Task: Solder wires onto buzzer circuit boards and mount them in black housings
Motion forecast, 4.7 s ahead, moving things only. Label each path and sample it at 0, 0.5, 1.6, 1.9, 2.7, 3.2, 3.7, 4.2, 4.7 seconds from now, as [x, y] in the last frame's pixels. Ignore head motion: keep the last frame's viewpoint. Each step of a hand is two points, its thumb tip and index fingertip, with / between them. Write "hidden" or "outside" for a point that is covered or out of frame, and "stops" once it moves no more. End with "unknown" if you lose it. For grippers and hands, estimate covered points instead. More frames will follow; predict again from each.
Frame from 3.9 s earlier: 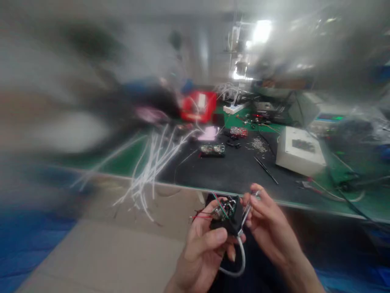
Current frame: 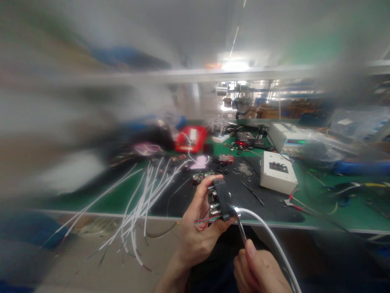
black housing with circuit board and white cable: [221, 199] [221, 202] [172, 164] [222, 195] [221, 201] [219, 209] stops
small silver wrench: [243, 232] hidden [267, 190] [265, 191] [265, 195] stops
left hand: [233, 217]/[214, 179] [229, 219]/[214, 183] [173, 173]/[169, 153] [224, 207]/[229, 190] [219, 216]/[216, 205] [213, 226]/[211, 214] [196, 218]/[197, 211] [187, 217]/[186, 214] [181, 231]/[179, 238]

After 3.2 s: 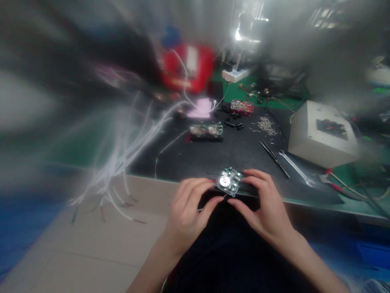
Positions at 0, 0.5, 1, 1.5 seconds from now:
left hand: [215, 198]/[215, 187] [193, 188]/[194, 181] [179, 185]/[178, 180] [174, 192]/[172, 197]
right hand: [236, 201]/[244, 181] [232, 197]/[237, 174] [242, 201]/[251, 176] [264, 208]/[267, 194]

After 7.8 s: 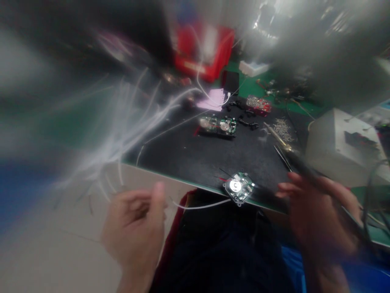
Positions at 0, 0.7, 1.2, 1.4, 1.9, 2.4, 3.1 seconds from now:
black-handled soldering iron: [302, 165] [272, 168] [297, 176] [296, 190] [290, 201] [290, 202] hidden
left hand: [161, 188]/[150, 194] [221, 193]/[234, 184] [219, 198]/[230, 189] [220, 202]/[231, 189] stops
right hand: [323, 200]/[320, 181] [260, 203]/[269, 181] [330, 198]/[314, 177] [339, 203]/[313, 194] [336, 209]/[311, 200] [330, 208]/[308, 202] unknown

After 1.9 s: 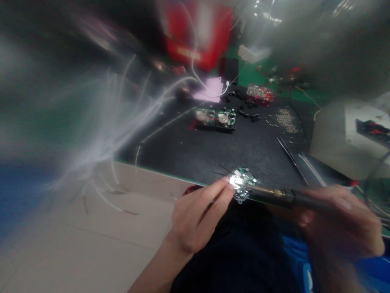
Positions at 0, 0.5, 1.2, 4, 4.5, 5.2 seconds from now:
black-handled soldering iron: [296, 198] [295, 199] hidden [291, 194] [279, 180] [263, 163]
left hand: [220, 202]/[232, 188] [220, 201]/[232, 188] [220, 201]/[232, 188] [220, 190]/[232, 178] [220, 190]/[231, 178] [208, 184]/[222, 178]

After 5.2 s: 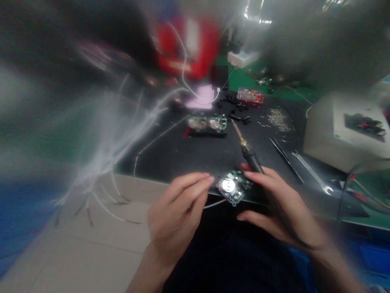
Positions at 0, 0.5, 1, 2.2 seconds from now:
left hand: [202, 189]/[213, 182] [223, 209]/[233, 205] [216, 215]/[222, 212] [214, 201]/[219, 197]
right hand: [244, 218]/[246, 177] [234, 205]/[237, 171] stops

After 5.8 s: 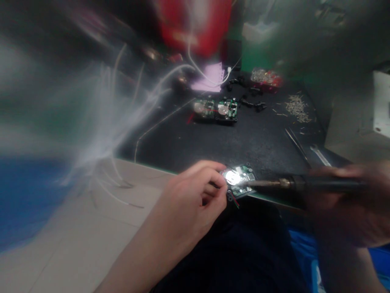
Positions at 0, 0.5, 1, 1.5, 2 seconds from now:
left hand: [224, 191]/[227, 195] [218, 190]/[223, 188] [226, 206]/[235, 205] [226, 206]/[238, 200] [234, 200]/[238, 194]

